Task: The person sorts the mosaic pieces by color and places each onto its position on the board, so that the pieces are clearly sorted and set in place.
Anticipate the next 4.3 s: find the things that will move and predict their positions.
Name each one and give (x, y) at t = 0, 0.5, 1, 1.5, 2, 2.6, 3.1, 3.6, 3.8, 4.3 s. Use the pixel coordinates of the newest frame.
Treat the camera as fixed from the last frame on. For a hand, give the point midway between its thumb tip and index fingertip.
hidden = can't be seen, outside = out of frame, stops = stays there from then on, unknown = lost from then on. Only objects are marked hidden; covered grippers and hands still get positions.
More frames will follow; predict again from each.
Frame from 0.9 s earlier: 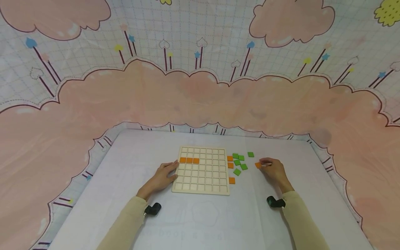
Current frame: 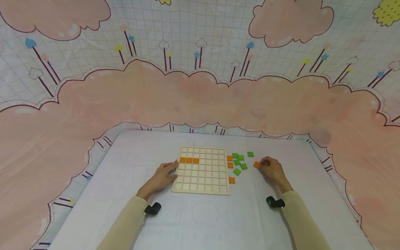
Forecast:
orange square tile: (257, 165) (251, 162) (242, 159) (230, 156) (218, 157) (207, 157) (203, 159) stops
right hand: (255, 166) (250, 162) (240, 160) (228, 157) (216, 156) (205, 157) (201, 158) stops

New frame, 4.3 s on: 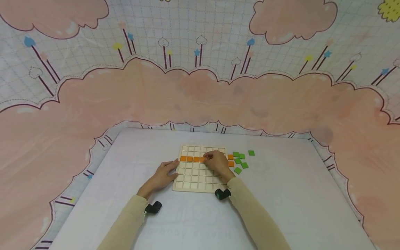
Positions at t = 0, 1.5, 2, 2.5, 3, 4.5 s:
right hand: (199, 159) (209, 154) (219, 157) (230, 156) (243, 157) (231, 177)

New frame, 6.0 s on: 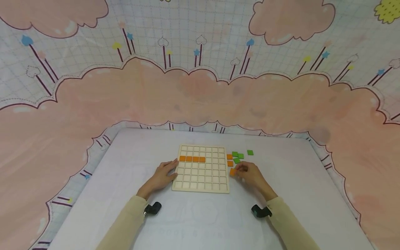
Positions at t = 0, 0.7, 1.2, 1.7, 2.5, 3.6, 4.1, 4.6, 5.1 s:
orange square tile: (233, 172) (226, 167) (220, 163) (214, 160) (209, 159) stops
right hand: (231, 171) (224, 165) (218, 162) (211, 158) (206, 157) (209, 155) (217, 151) (227, 152) (231, 159)

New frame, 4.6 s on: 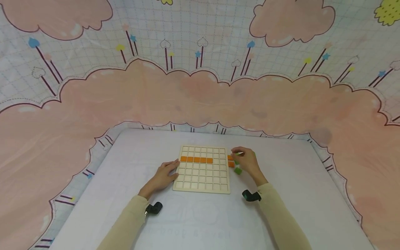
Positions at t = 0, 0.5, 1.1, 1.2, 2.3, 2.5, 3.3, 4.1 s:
orange square tile: (231, 165) (231, 165) (231, 165) (231, 165) (234, 161) (234, 160) (223, 159) (217, 160)
right hand: (228, 152) (232, 160) (229, 165) (229, 165) (232, 161) (232, 160) (221, 158) (214, 159)

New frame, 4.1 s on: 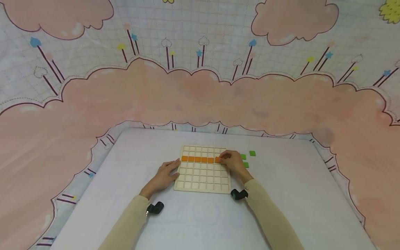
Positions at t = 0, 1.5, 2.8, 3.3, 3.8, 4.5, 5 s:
right hand: (215, 159) (218, 153) (230, 154) (229, 157) (229, 157) (227, 156) (223, 158)

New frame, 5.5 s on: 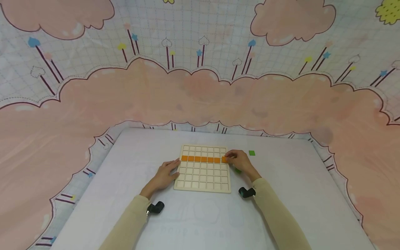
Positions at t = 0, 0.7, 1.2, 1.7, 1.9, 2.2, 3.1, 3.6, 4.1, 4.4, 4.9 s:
green square tile: (252, 153) (252, 153) (252, 153) (252, 153) (252, 153) (252, 153) (252, 153) (252, 153) (250, 152) (246, 153) (238, 151)
right hand: (221, 158) (220, 160) (224, 153) (235, 152) (240, 152) (245, 153) (247, 152) (249, 153) (248, 152) (243, 152) (236, 150)

